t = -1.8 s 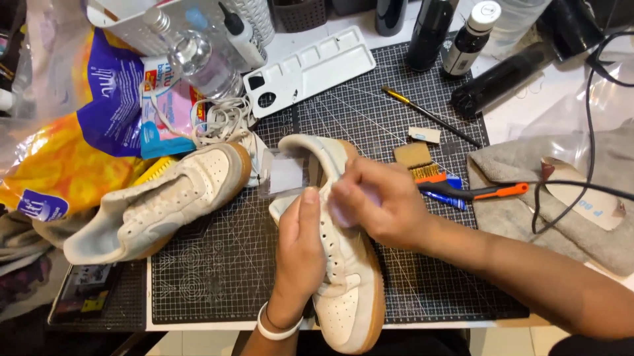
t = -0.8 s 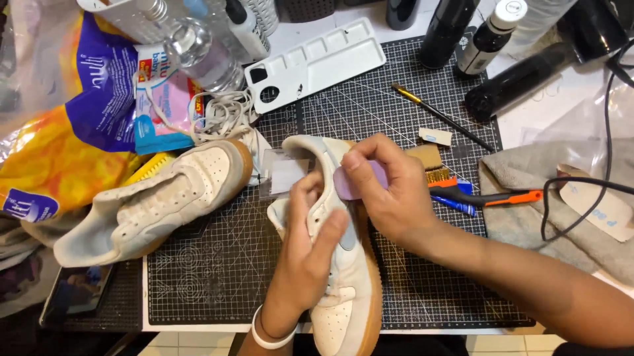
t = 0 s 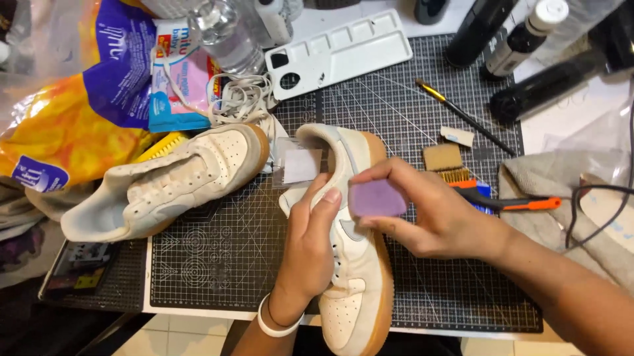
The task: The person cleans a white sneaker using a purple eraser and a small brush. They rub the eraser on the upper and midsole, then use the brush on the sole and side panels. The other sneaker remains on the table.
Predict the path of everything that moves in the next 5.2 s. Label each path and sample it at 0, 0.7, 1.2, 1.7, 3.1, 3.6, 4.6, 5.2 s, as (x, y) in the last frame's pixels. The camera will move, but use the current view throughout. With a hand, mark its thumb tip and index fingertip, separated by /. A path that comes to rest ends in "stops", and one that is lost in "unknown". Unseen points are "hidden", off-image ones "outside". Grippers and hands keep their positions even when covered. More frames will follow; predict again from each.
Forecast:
white sneaker with gum sole: (349, 239) (350, 243) (358, 245) (363, 247) (355, 241) (335, 252) (365, 247) (365, 244)
purple eraser block: (377, 199) (382, 173) (391, 189) (383, 204) (385, 178) (393, 173) (384, 198) (388, 196)
left hand: (329, 193)/(323, 174) (339, 194)/(340, 178) (349, 195)/(360, 211) (349, 192)/(363, 179) (340, 200)/(337, 178) (330, 202)/(366, 188) (343, 200)/(358, 174) (351, 202)/(380, 187)
right hand: (365, 223)/(360, 179) (368, 203)/(363, 167) (378, 211)/(367, 174) (373, 216)/(367, 179) (366, 205)/(365, 164) (375, 196)/(381, 158) (367, 225)/(366, 186) (372, 219)/(373, 171)

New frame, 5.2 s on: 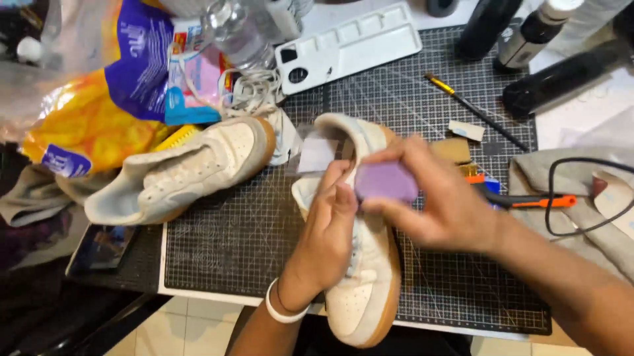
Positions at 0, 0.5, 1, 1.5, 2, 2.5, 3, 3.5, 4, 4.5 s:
white sneaker with gum sole: (359, 229) (337, 233) (331, 235) (346, 232) (352, 230) (354, 227) (351, 226) (352, 229) (353, 232) (353, 237)
purple eraser block: (385, 183) (390, 177) (396, 173) (387, 166) (386, 168) (391, 174) (399, 172) (413, 149) (407, 152) (406, 143)
left hand: (343, 185)/(379, 174) (330, 191)/(362, 178) (313, 192)/(364, 174) (332, 181)/(366, 169) (337, 178)/(369, 169) (339, 178)/(364, 160) (340, 177)/(359, 159) (345, 174)/(375, 173) (360, 184)/(383, 189) (362, 187)/(384, 196)
right hand: (369, 205)/(372, 159) (375, 196)/(382, 153) (377, 197)/(388, 155) (362, 202)/(375, 163) (360, 207)/(369, 166) (366, 205)/(374, 161) (375, 200)/(382, 162) (387, 145)/(388, 140) (383, 133)/(390, 142) (392, 131)/(394, 144)

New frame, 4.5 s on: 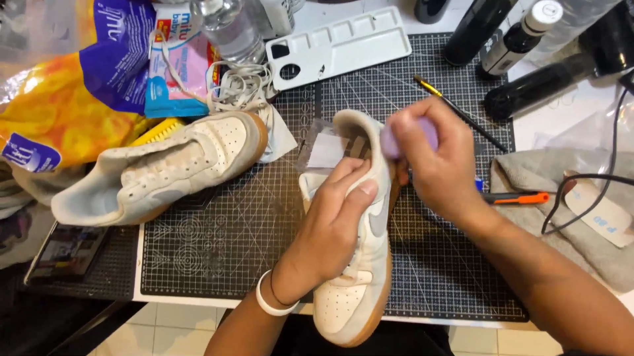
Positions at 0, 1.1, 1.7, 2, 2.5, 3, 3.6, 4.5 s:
white sneaker with gum sole: (359, 229) (347, 237) (357, 228) (363, 233) (364, 236) (346, 237) (343, 239) (369, 230)
purple eraser block: (408, 137) (413, 175) (407, 167) (385, 174) (395, 181) (409, 191) (426, 155) (417, 154)
left hand: (369, 179)/(387, 189) (359, 185)/(381, 178) (358, 195)/(364, 166) (347, 172)/(390, 159) (347, 179)/(390, 180) (360, 198)/(377, 169) (358, 194)/(371, 158) (381, 179)/(401, 156)
right hand: (395, 126)/(396, 139) (399, 155)/(402, 165) (395, 163)/(394, 172) (379, 166)/(377, 173) (375, 172)/(372, 176) (391, 167)/(397, 178) (409, 142)/(407, 157) (417, 140)/(411, 154)

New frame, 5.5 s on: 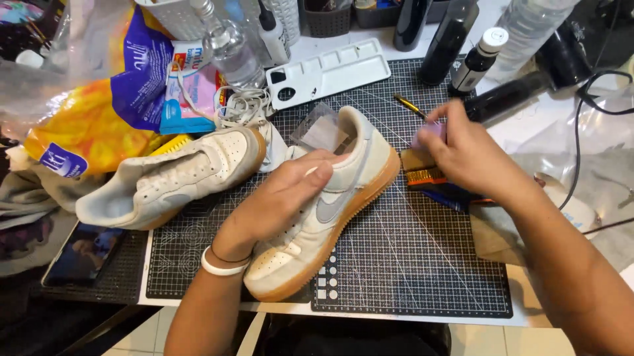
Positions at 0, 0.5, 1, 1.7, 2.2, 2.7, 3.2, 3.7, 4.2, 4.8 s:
white sneaker with gum sole: (323, 206) (311, 196) (314, 198) (314, 199) (278, 208) (298, 191) (304, 191) (307, 191) (298, 199) (309, 192)
purple eraser block: (430, 134) (442, 144) stops
orange and black wire brush: (451, 188) (443, 179) (394, 167) (364, 140) (373, 181) (402, 179) (428, 178) (433, 172) stops
blue wrapper: (446, 198) (446, 198) (446, 198) (446, 198) (446, 198) (446, 198) (446, 198) (446, 198) (419, 217) (508, 137)
small folded sandpaper piece: (433, 135) (433, 135) (433, 135) (433, 135) (433, 135) (433, 135) (433, 135) (433, 135) (433, 135) (460, 122)
left hand: (327, 159)/(359, 169) (328, 208)/(333, 157) (335, 205)/(341, 167) (327, 206)/(333, 171) (244, 169)/(310, 157) (292, 147)/(313, 168) (301, 159)/(304, 169) (288, 158)/(312, 171) (287, 165)/(315, 172) (264, 191)/(263, 161)
right hand: (419, 131)/(426, 119) (441, 204)/(447, 185) (396, 187)/(390, 162) (377, 157)/(380, 146) (375, 205)/(371, 208) (349, 237)/(345, 226) (411, 184)/(406, 165) (387, 205)/(377, 193) (426, 200)/(430, 202) (476, 129)/(467, 111)

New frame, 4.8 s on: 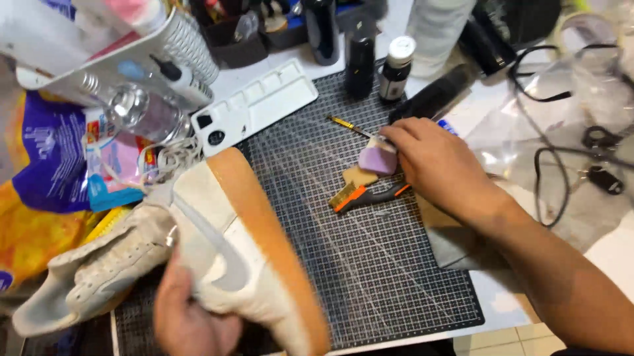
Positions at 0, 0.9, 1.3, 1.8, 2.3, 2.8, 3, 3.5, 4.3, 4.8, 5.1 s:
white sneaker with gum sole: (243, 252) (262, 295) (260, 292) (193, 289) (273, 253) (258, 247) (266, 243) (252, 292) (265, 288) stops
small folded sandpaper piece: (383, 141) (404, 129) (394, 133) (388, 136) (350, 190) (334, 253) (329, 247) (329, 283) (326, 258) (326, 260) (325, 298)
left hand: (186, 273)/(188, 231) (212, 315)/(182, 241) (192, 298)/(200, 239) outside/(102, 329) (297, 324)/(225, 275) (294, 349)/(206, 287) (310, 322)/(222, 306) outside/(257, 352) outside/(276, 355) outside/(277, 355) outside/(278, 355)
right hand: (400, 147)/(387, 129) (395, 136)/(403, 131) (390, 143)/(391, 132) (383, 140)/(380, 137) (342, 202)/(338, 201) (327, 269)/(310, 263) (327, 265)/(309, 258) (335, 321)/(311, 301) (323, 321)/(313, 300) (329, 317)/(314, 297) (328, 328)/(313, 308)

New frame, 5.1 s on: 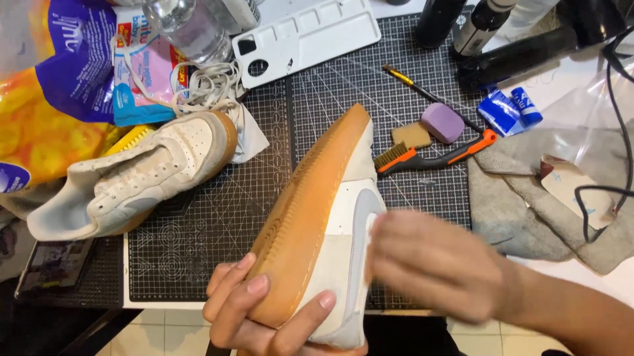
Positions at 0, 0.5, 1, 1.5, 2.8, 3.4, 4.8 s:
small folded sandpaper piece: (369, 252) (368, 269) (371, 278) (369, 289) (375, 218) (370, 277) (375, 296)
left hand: (361, 340)/(330, 297) (364, 343)/(333, 299) (371, 336)/(341, 297) (370, 337)/(338, 300) (369, 335)/(330, 301) (364, 340)/(338, 298) (378, 340)/(344, 303)
right hand: (390, 278)/(371, 256) (391, 294)/(371, 272) (394, 305)/(378, 282) (396, 305)/(376, 283) (392, 284)/(377, 262) (393, 291)/(373, 275) (398, 324)/(375, 300)

